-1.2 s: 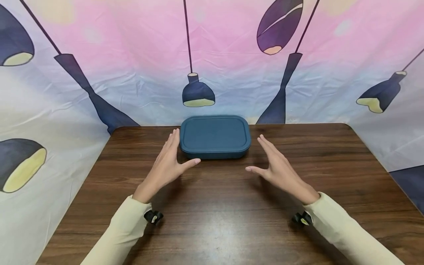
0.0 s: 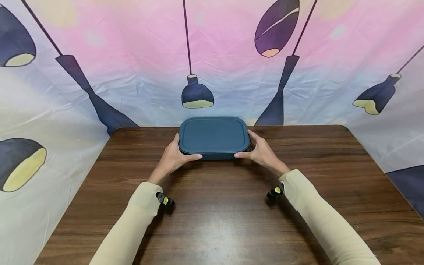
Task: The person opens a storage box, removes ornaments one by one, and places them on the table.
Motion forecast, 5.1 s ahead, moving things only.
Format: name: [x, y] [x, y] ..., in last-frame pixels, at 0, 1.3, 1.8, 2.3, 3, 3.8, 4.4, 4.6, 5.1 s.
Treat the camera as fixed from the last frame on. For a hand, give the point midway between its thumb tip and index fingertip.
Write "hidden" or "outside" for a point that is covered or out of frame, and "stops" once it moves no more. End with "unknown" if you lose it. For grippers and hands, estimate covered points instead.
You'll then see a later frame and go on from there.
dark teal box lid: [214, 135] [216, 141] [217, 156] [217, 173] [218, 187] [219, 192] stops
left hand: [182, 143] [180, 150] [179, 167] [178, 185] [180, 200] [182, 206] [181, 207] [182, 206] [178, 177]
right hand: [237, 141] [243, 150] [247, 165] [248, 181] [248, 195] [247, 200] [248, 200] [249, 200] [249, 182]

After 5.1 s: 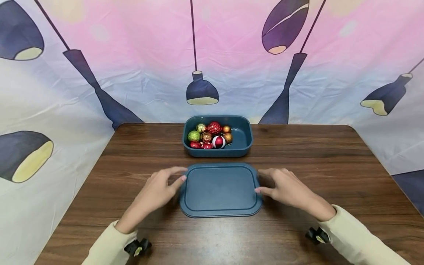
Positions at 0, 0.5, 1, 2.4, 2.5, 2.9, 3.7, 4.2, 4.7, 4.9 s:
orange-gold ball ornament: [229, 137] [229, 137] [229, 137] [228, 136] [228, 136] [228, 136] [230, 135] [235, 131] [249, 126] [255, 126]
left hand: [181, 173] [178, 146] [180, 139] [184, 136] stops
right hand: [252, 180] [241, 154] [231, 141] [224, 138] [224, 137] [222, 136] [224, 136] [230, 131] [244, 126] [251, 127]

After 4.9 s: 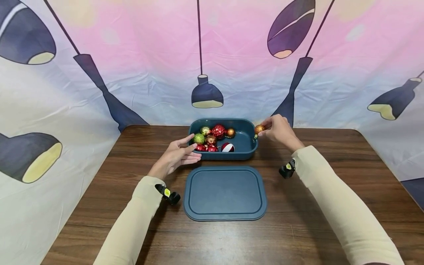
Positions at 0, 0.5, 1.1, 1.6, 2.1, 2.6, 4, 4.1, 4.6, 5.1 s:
orange-gold ball ornament: [260, 130] [270, 136] [274, 143] stops
right hand: [255, 130] [266, 136] [270, 144] [272, 144] [271, 136] [257, 132] [224, 146] [223, 145] [222, 146] [225, 142]

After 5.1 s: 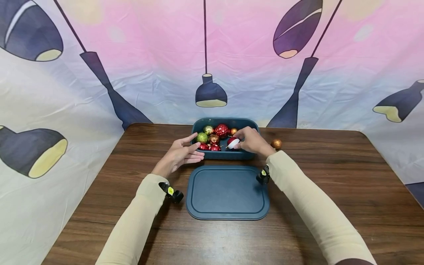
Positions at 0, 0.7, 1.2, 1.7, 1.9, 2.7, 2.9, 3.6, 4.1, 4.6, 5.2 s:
red and white ball ornament: [233, 143] [245, 134] [257, 130] [275, 133] [280, 135] [292, 144] [293, 145] [293, 148] [292, 145] stops
right hand: [228, 142] [241, 133] [252, 129] [271, 132] [278, 134] [289, 144] [290, 146] [291, 147] [292, 143] [288, 135] [259, 133]

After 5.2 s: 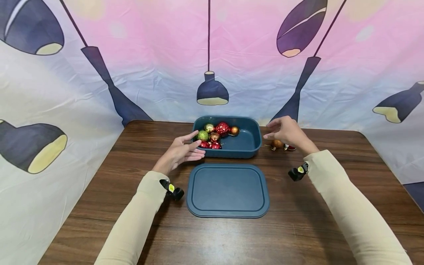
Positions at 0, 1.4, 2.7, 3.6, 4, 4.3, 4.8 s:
small orange ball ornament: [234, 131] [234, 131] [235, 131] [242, 128] [246, 128] [252, 129] [267, 131]
right hand: [261, 132] [234, 134] [229, 130] [236, 127] [241, 128] [247, 129] [262, 132]

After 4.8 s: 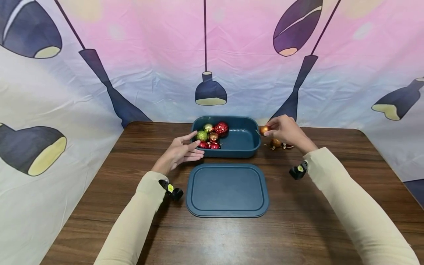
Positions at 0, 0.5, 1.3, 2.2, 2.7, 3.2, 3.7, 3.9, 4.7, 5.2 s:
small orange ball ornament: [265, 130] [278, 136] [294, 149] [301, 149] stops
right hand: [260, 131] [274, 136] [291, 150] [298, 149] [299, 148] [302, 140] [287, 132] [277, 132] [235, 139] [219, 143]

